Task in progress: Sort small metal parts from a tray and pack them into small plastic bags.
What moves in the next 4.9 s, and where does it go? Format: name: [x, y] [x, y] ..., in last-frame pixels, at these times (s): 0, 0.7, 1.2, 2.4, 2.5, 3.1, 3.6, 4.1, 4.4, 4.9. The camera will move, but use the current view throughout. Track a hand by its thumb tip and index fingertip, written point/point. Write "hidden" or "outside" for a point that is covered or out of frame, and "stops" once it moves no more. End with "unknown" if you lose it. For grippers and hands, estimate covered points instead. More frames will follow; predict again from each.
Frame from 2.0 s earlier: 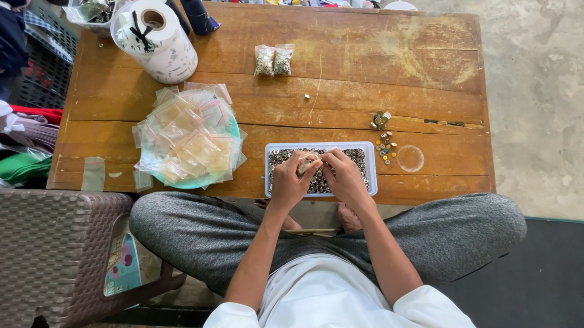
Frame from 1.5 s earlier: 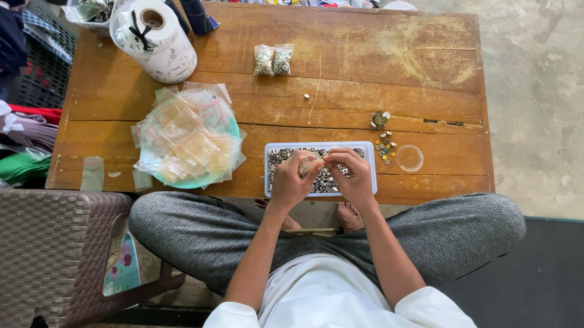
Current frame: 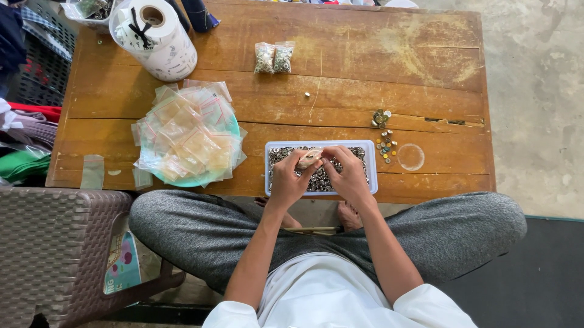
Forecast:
left hand: [321, 161]/[314, 159] [323, 164]/[314, 161] [318, 158]/[308, 160] [331, 167]/[325, 161] [325, 165]/[321, 161] [320, 158]/[312, 145] [315, 158]/[305, 146] [318, 159]/[311, 158] [316, 157]/[309, 160] [320, 165]/[308, 166]
right hand: [323, 160]/[320, 153] [321, 163]/[318, 155] [319, 169]/[318, 166] [329, 158]/[323, 152] [335, 154]/[328, 146] [318, 164]/[315, 155] [318, 169]/[315, 163] stops

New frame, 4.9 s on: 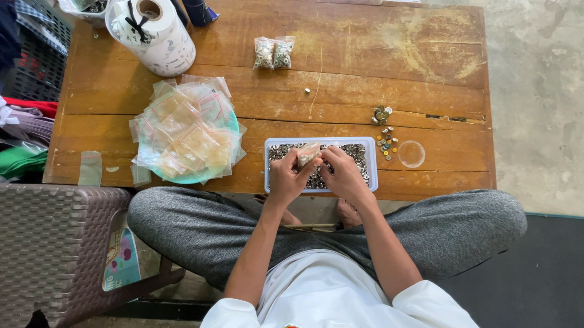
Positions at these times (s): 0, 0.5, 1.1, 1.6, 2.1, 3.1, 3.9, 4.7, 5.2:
small clear zip bag of metal parts: [308, 155] [306, 156] [309, 158] [309, 159] [307, 158] [311, 165] [306, 152] [311, 162] [316, 164]
left hand: [321, 162]/[308, 162] [321, 159]/[311, 145] [324, 162]/[316, 154] [324, 161]/[316, 153] [324, 162]/[313, 149] [328, 167]/[322, 162] [320, 157]/[309, 146] [327, 165]/[314, 155] [330, 170]/[323, 161]
right hand: [321, 167]/[317, 161] [322, 158]/[318, 151] [324, 157]/[318, 150] [326, 156]/[320, 149] [324, 155]/[320, 150] [326, 159]/[326, 155] [319, 165]/[316, 161] [325, 155]/[322, 152] [329, 156]/[326, 154]

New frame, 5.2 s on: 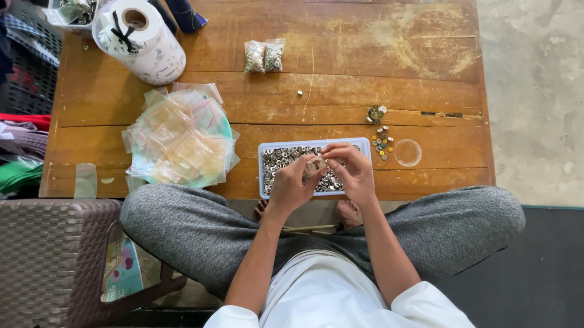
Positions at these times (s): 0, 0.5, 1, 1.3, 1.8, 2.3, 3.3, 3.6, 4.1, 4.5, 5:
small clear zip bag of metal parts: [314, 166] [307, 162] [308, 161] [310, 162] [315, 166] [305, 159] [304, 156] [302, 156] [303, 158] [311, 161] [312, 163]
left hand: [328, 171]/[321, 162] [321, 162]/[313, 159] [321, 162]/[314, 158] [323, 162]/[316, 157] [331, 171]/[321, 159] [321, 162]/[312, 154] [319, 159]/[311, 155] [313, 155]/[309, 156] [313, 157]/[309, 157] [325, 165]/[313, 160] [326, 165]/[319, 159]
right hand: [326, 158]/[323, 156] [313, 170]/[319, 167] [319, 161]/[317, 160] [323, 159]/[316, 156] [328, 157]/[325, 153] [325, 154]/[320, 145] [312, 170]/[317, 166] [315, 171]/[314, 165] [318, 162]/[314, 159] [330, 153]/[327, 150] [332, 151]/[326, 145]

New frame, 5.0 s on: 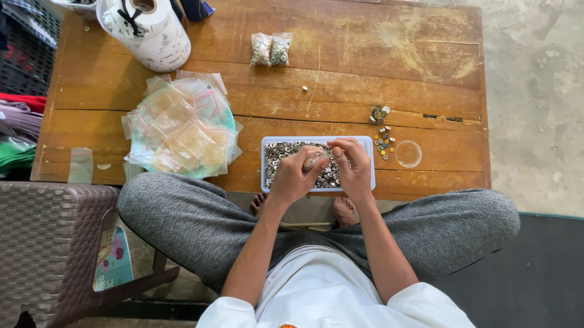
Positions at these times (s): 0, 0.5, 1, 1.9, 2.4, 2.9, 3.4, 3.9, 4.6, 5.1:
small clear zip bag of metal parts: [314, 159] [310, 152] [307, 154] [305, 150] [304, 151] [309, 154] [305, 152] [313, 166] [309, 159] [300, 147]
left hand: [328, 162]/[321, 155] [324, 159]/[311, 142] [323, 159]/[307, 141] [317, 152]/[310, 144] [318, 152]/[309, 149] [320, 156]/[311, 148] [317, 155]/[311, 146] [331, 171]/[324, 159] [321, 158]/[313, 159] [313, 156]/[306, 134]
right hand: [335, 147]/[329, 142] [322, 155]/[319, 147] [316, 165]/[315, 162] [320, 161]/[312, 156] [319, 160]/[312, 157] [320, 156]/[314, 155] [323, 153]/[319, 147] [320, 160]/[318, 155] [320, 165]/[318, 153] [319, 164]/[314, 157]

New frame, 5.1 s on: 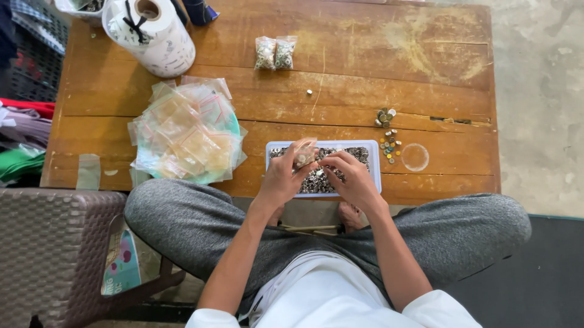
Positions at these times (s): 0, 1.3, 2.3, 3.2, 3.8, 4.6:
small clear zip bag of metal parts: [305, 155] [315, 154] [308, 159] [319, 163] [315, 161] [313, 155]
left hand: [318, 165]/[312, 142] [323, 161]/[326, 148] [321, 162]/[316, 160] [326, 169]/[324, 159] [324, 166]/[320, 160] [320, 162]/[316, 152]
right hand: [324, 171]/[319, 164] [338, 154]/[334, 150] [330, 173]/[327, 166] [332, 162]/[332, 157] [330, 168]/[327, 159] [323, 170]/[321, 161]

